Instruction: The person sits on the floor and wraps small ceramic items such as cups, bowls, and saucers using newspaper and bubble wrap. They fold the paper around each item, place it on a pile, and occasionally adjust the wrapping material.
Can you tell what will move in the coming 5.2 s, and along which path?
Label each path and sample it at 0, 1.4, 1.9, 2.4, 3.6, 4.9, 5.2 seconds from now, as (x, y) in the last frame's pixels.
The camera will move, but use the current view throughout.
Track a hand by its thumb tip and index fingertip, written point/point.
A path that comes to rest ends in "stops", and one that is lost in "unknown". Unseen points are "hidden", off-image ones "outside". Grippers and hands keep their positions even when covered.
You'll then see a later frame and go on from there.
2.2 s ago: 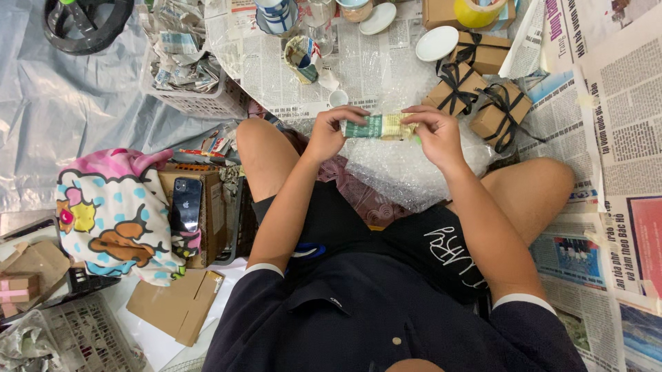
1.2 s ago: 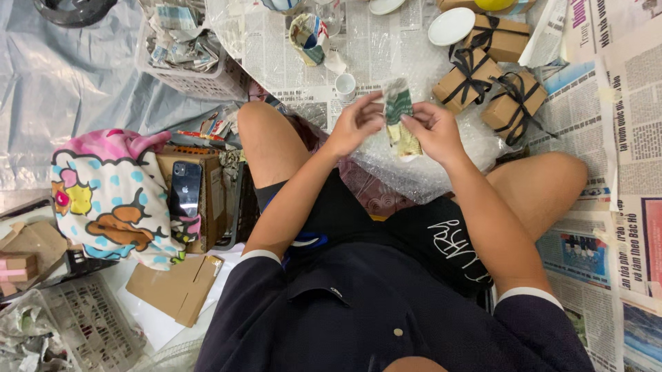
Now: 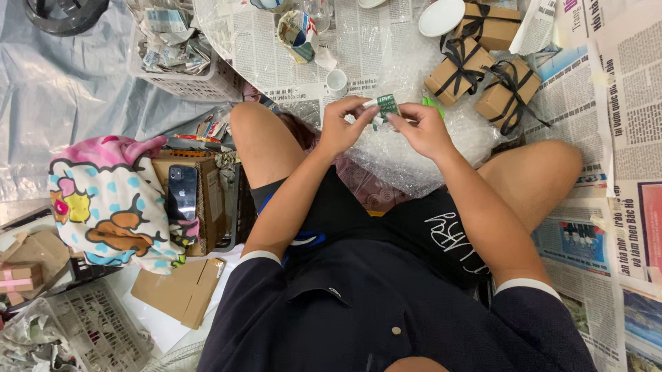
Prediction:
small green and yellow newspaper piece: (383, 107) (381, 102) (376, 107) (365, 125) hidden hidden hidden
left hand: (377, 112)/(377, 100) (374, 106)/(373, 93) (371, 108)/(373, 101) (357, 130)/(361, 118) (186, 56)/(147, 35) (304, 83)/(301, 63) (291, 83)/(251, 56)
right hand: (391, 118)/(390, 114) (388, 110)/(387, 91) (385, 110)/(386, 100) (377, 123)/(372, 116) (308, 115)/(293, 90) (297, 49)/(293, 34) (301, 52)/(301, 37)

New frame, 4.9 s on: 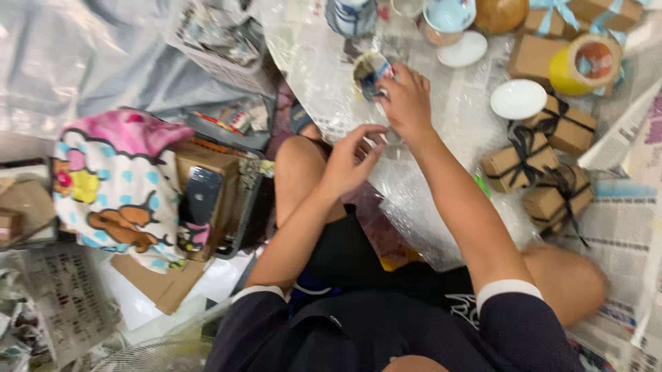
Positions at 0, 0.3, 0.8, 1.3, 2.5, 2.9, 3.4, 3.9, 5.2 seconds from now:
newspaper sheet with red and blue logo: (376, 79) (387, 90) (417, 198) (410, 183) (448, 244) (510, 255) (461, 256) (453, 249) (446, 237)
blue ceramic cup: (369, 76) (380, 87) (411, 201) (393, 191) (380, 213) (379, 187) (356, 43) (369, 48) (368, 61)
left hand: (379, 152)/(383, 131) (369, 154)/(337, 118) (406, 251)/(408, 204) (378, 210)/(392, 199) (390, 215)/(397, 205) (403, 226)/(397, 181) (376, 71)/(364, 25) (389, 80)/(390, 44) (453, 109)/(464, 90)
right hand: (375, 100)/(378, 85) (388, 123)/(396, 110) (438, 244)/(443, 232) (455, 238)/(446, 235) (518, 277)/(505, 273) (596, 289)/(580, 281) (528, 269)/(510, 268) (508, 254)/(491, 256) (496, 258)/(481, 257)

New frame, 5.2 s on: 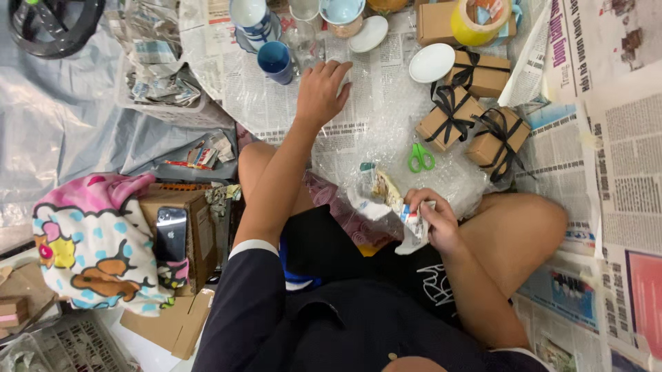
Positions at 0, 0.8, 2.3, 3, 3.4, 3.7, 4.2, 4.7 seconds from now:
newspaper sheet with red and blue logo: (393, 205) (374, 193) (400, 172) (398, 163) (391, 178) (379, 174) (384, 201) (385, 193)
left hand: (350, 90)/(352, 71) (352, 182)/(360, 160) (355, 180)/(358, 176) (361, 193)/(353, 154) (351, 184)/(354, 170) (347, 175)/(345, 170) (338, 181)/(351, 180) (348, 190)/(354, 188)
right hand: (423, 206)/(413, 210) (400, 204)/(405, 177) (437, 185)/(436, 172) (432, 184)/(440, 177) (430, 186)/(437, 176) (422, 192)/(424, 177) (425, 185)/(426, 178) (410, 196)/(427, 169)

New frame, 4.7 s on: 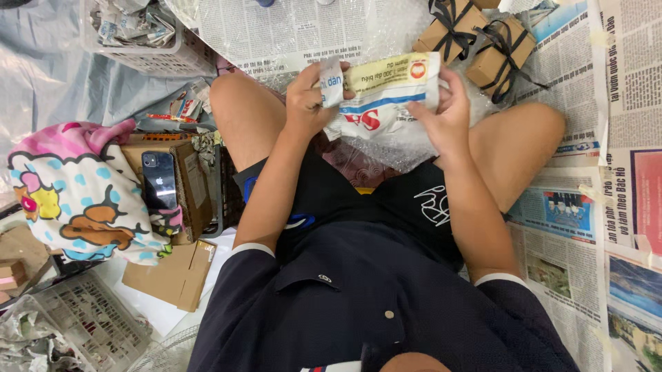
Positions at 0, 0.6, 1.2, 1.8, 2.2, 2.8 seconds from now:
newspaper sheet with red and blue logo: (385, 98) (376, 108) (374, 116) (386, 123) (399, 125) (387, 135)
left hand: (346, 96)/(352, 89) (348, 111)/(351, 88) (365, 112)/(367, 99) (370, 111)/(365, 104) (363, 114)/(358, 107) (373, 115)/(372, 112)
right hand: (412, 103)/(430, 71) (405, 107)/(412, 96) (392, 113)/(396, 100) (414, 103)/(412, 98) (441, 93)/(439, 92) (426, 97)/(425, 91)

